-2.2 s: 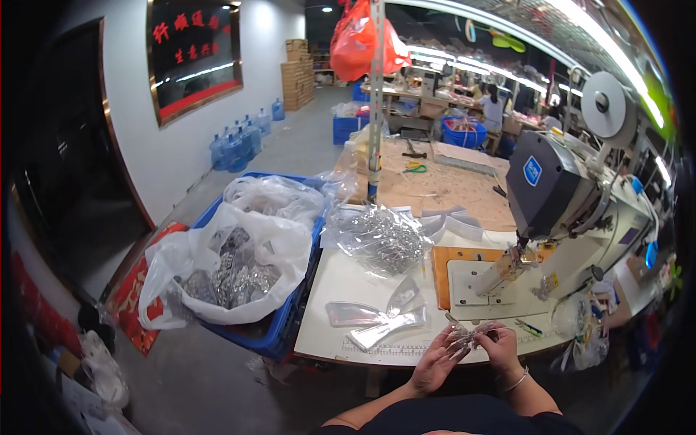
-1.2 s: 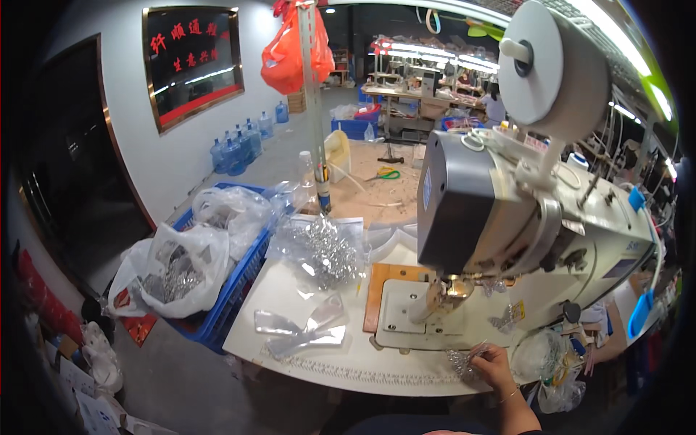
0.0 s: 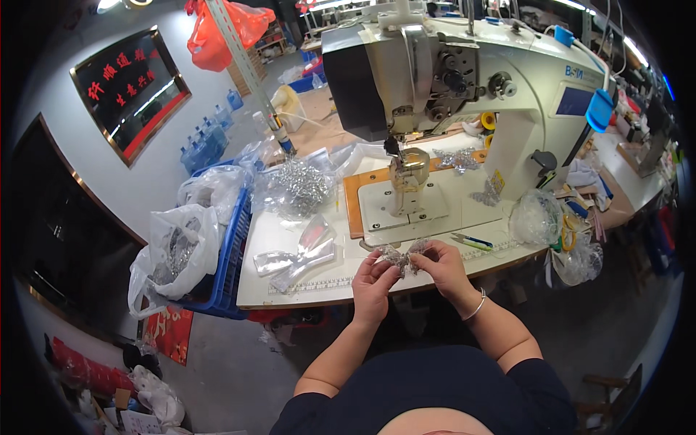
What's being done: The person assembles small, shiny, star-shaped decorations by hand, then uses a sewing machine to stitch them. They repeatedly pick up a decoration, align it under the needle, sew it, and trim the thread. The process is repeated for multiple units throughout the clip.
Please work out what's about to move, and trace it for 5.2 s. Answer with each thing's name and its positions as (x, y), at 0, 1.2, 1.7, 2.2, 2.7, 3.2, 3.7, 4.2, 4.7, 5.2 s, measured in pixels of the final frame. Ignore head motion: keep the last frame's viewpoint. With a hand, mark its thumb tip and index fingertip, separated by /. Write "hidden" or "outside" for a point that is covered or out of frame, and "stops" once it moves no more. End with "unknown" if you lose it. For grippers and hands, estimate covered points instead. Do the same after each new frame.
silver rhinestone butterfly decoration: (403, 258) (395, 239) (396, 244) (403, 247) (402, 251) (397, 255) (391, 250) (390, 257) (394, 264) (392, 267)
left hand: (392, 270)/(381, 249) (396, 247)/(389, 235) (396, 251)/(390, 237) (354, 209)/(403, 233) (313, 229)/(399, 238) (397, 263)/(402, 249) (391, 253)/(390, 243) (385, 263)/(386, 253) (390, 270)/(390, 260) (391, 274)/(392, 265)
right hand: (412, 258)/(413, 254) (403, 240)/(405, 239) (406, 242)/(407, 240) (428, 252)/(417, 259) (431, 264)/(422, 268) (426, 263)/(415, 266) (421, 259)/(422, 242) (415, 254)/(415, 248) (411, 268)/(417, 259) (408, 265)/(418, 263)

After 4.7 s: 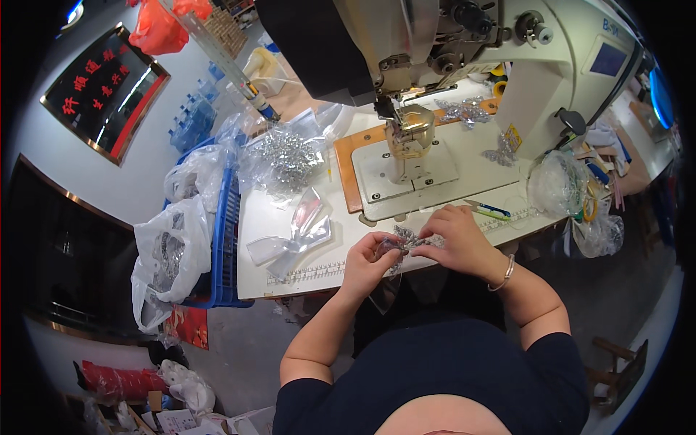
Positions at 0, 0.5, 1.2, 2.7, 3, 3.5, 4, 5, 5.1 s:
silver rhinestone butterfly decoration: (401, 245) (399, 248) (398, 248) (396, 246) (399, 244) (405, 163) (409, 167) (395, 203) (394, 204)
left hand: (397, 251)/(396, 238) (399, 255)/(399, 243) (400, 254)/(396, 245) (397, 258)/(392, 236) (397, 253)/(393, 230) (394, 157)/(401, 150) (393, 154)/(400, 148) (372, 204)/(387, 175) (346, 194)/(379, 168)
right hand: (421, 250)/(428, 240) (417, 245)/(428, 243) (414, 252)/(424, 248) (410, 246)/(415, 244) (412, 241)/(416, 238) (420, 149)/(421, 155) (422, 145)/(428, 152) (415, 206)/(421, 202) (415, 206)/(420, 203)

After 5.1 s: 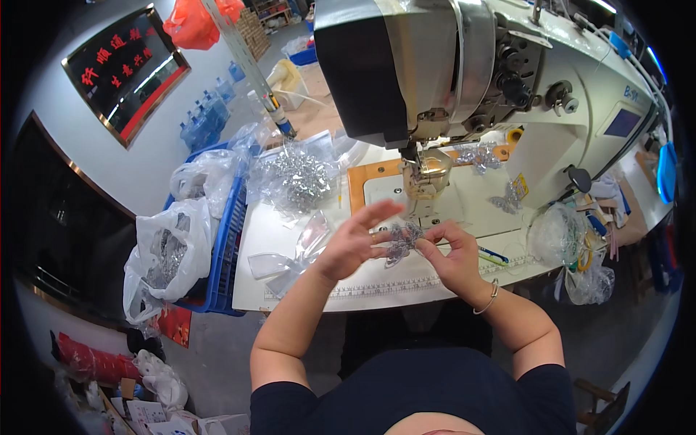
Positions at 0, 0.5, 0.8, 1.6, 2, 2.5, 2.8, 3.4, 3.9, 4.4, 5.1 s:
silver rhinestone butterfly decoration: (401, 241) (398, 240) (395, 242) (400, 240) (405, 236) (405, 239) (409, 242) (402, 265) (408, 270) stops
left hand: (358, 227)/(391, 204) (387, 263)/(397, 229) (393, 253)/(393, 232) (396, 254)/(397, 233) (397, 247)/(402, 230) (378, 238)/(402, 231) (358, 231)/(400, 226) (370, 252)/(400, 246) (396, 266)/(406, 252) (398, 274)/(410, 257) (399, 272)/(409, 256)
right hand: (420, 245)/(426, 242) (415, 243)/(418, 242) (409, 249)/(414, 247) (413, 249)/(419, 247) (419, 239)/(423, 239) (423, 236)/(428, 225) (430, 240)/(434, 235) (425, 266)/(429, 261) (429, 277)/(436, 272) (427, 270)/(434, 264) (427, 270)/(433, 266)

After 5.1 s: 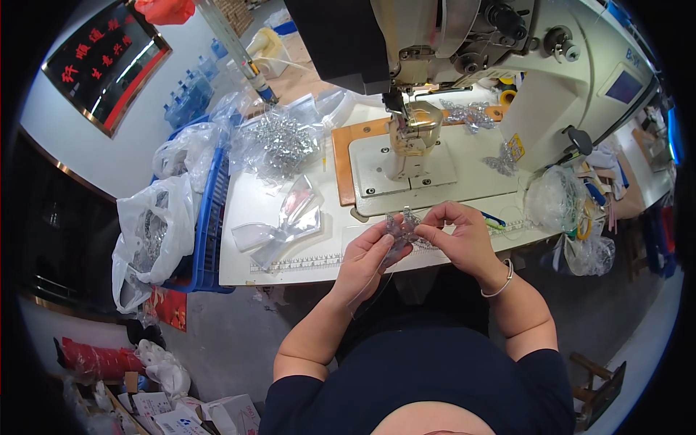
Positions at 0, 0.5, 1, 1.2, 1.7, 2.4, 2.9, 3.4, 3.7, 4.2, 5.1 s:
silver rhinestone butterfly decoration: (401, 232) (400, 233) (398, 234) (396, 235) (397, 230) (390, 222) (393, 217) (398, 191) (410, 160) (407, 133) (405, 129)
left hand: (390, 236)/(400, 218) (390, 236)/(400, 220) (386, 248)/(399, 222) (385, 251)/(396, 223) (395, 236)/(392, 224) (391, 226)/(387, 216) (388, 225)/(389, 209) (390, 196)/(390, 172) (400, 157)/(398, 141) (397, 121)/(397, 119) (390, 125)/(389, 109)
right hand: (420, 233)/(427, 229) (419, 231)/(428, 228) (418, 232)/(426, 230) (415, 232)/(423, 230) (420, 231)/(425, 221) (404, 227)/(409, 218) (405, 214)/(407, 211) (411, 180)/(413, 178) (419, 152)/(424, 151) (420, 120)/(422, 126) (418, 115)/(423, 127)

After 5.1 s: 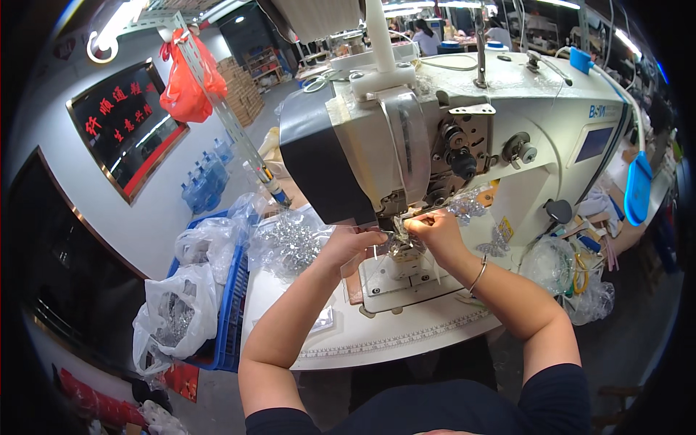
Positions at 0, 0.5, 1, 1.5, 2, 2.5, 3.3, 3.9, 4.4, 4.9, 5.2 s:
silver rhinestone butterfly decoration: (399, 238) (400, 242) (402, 239) (403, 235) (412, 309) (400, 324) (401, 333) (402, 335) (404, 337) (383, 313) (395, 317)
green and blue thread snips: (476, 306) (476, 306) (476, 306) (476, 306) (476, 306) (475, 299) (426, 338) (418, 339) (418, 340) (466, 287) (488, 284)
left hand: (386, 237)/(384, 222) (385, 239)/(384, 223) (386, 235)/(384, 220) (383, 234)/(385, 221) (397, 319)/(392, 291) (391, 337)/(397, 332) (401, 354)/(408, 354) (406, 354)/(410, 356) (407, 356)/(412, 358) (377, 327)/(374, 308) (378, 323)/(379, 307)
right hand: (410, 224)/(415, 233) (411, 223)/(412, 229) (411, 221)/(410, 223) (412, 221)/(410, 224) (429, 301)/(431, 295) (478, 297)/(476, 282) (425, 345)/(426, 333) (423, 344)/(424, 334) (425, 344)/(426, 337) (462, 292)/(466, 283) (437, 309)/(435, 293)

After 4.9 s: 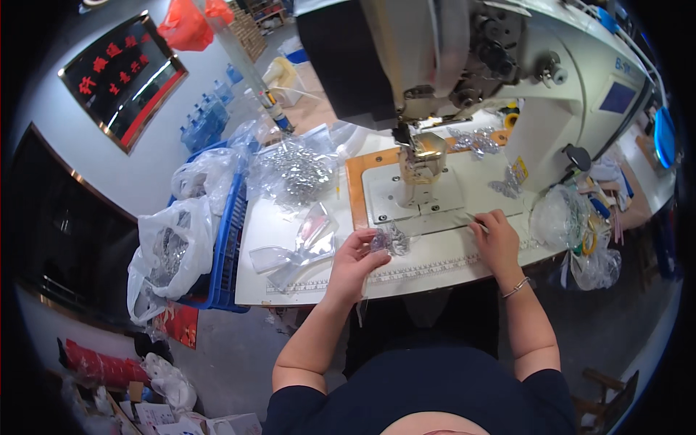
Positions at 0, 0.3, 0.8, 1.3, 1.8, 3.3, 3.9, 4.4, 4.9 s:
silver rhinestone butterfly decoration: (389, 241) (402, 247) (423, 222) (416, 251) (393, 224) (416, 236) (425, 246) (424, 250) (419, 249)
green and blue thread snips: (477, 222) (501, 220) stops
left hand: (383, 257)/(381, 235) (384, 253)/(385, 235) (372, 261)/(388, 249) (369, 263)/(418, 249) (393, 235)/(380, 215) (399, 235)/(405, 214) (401, 237)/(417, 219) (404, 240)/(418, 224) (415, 254)/(409, 227)
right hand: (472, 228)/(477, 218) (447, 242)/(444, 226) (445, 245)/(441, 230) (442, 262)/(428, 260) (446, 236)/(436, 216) (437, 225)/(441, 201) (422, 239)/(422, 229) (418, 235)/(422, 226) (426, 249)/(427, 230)

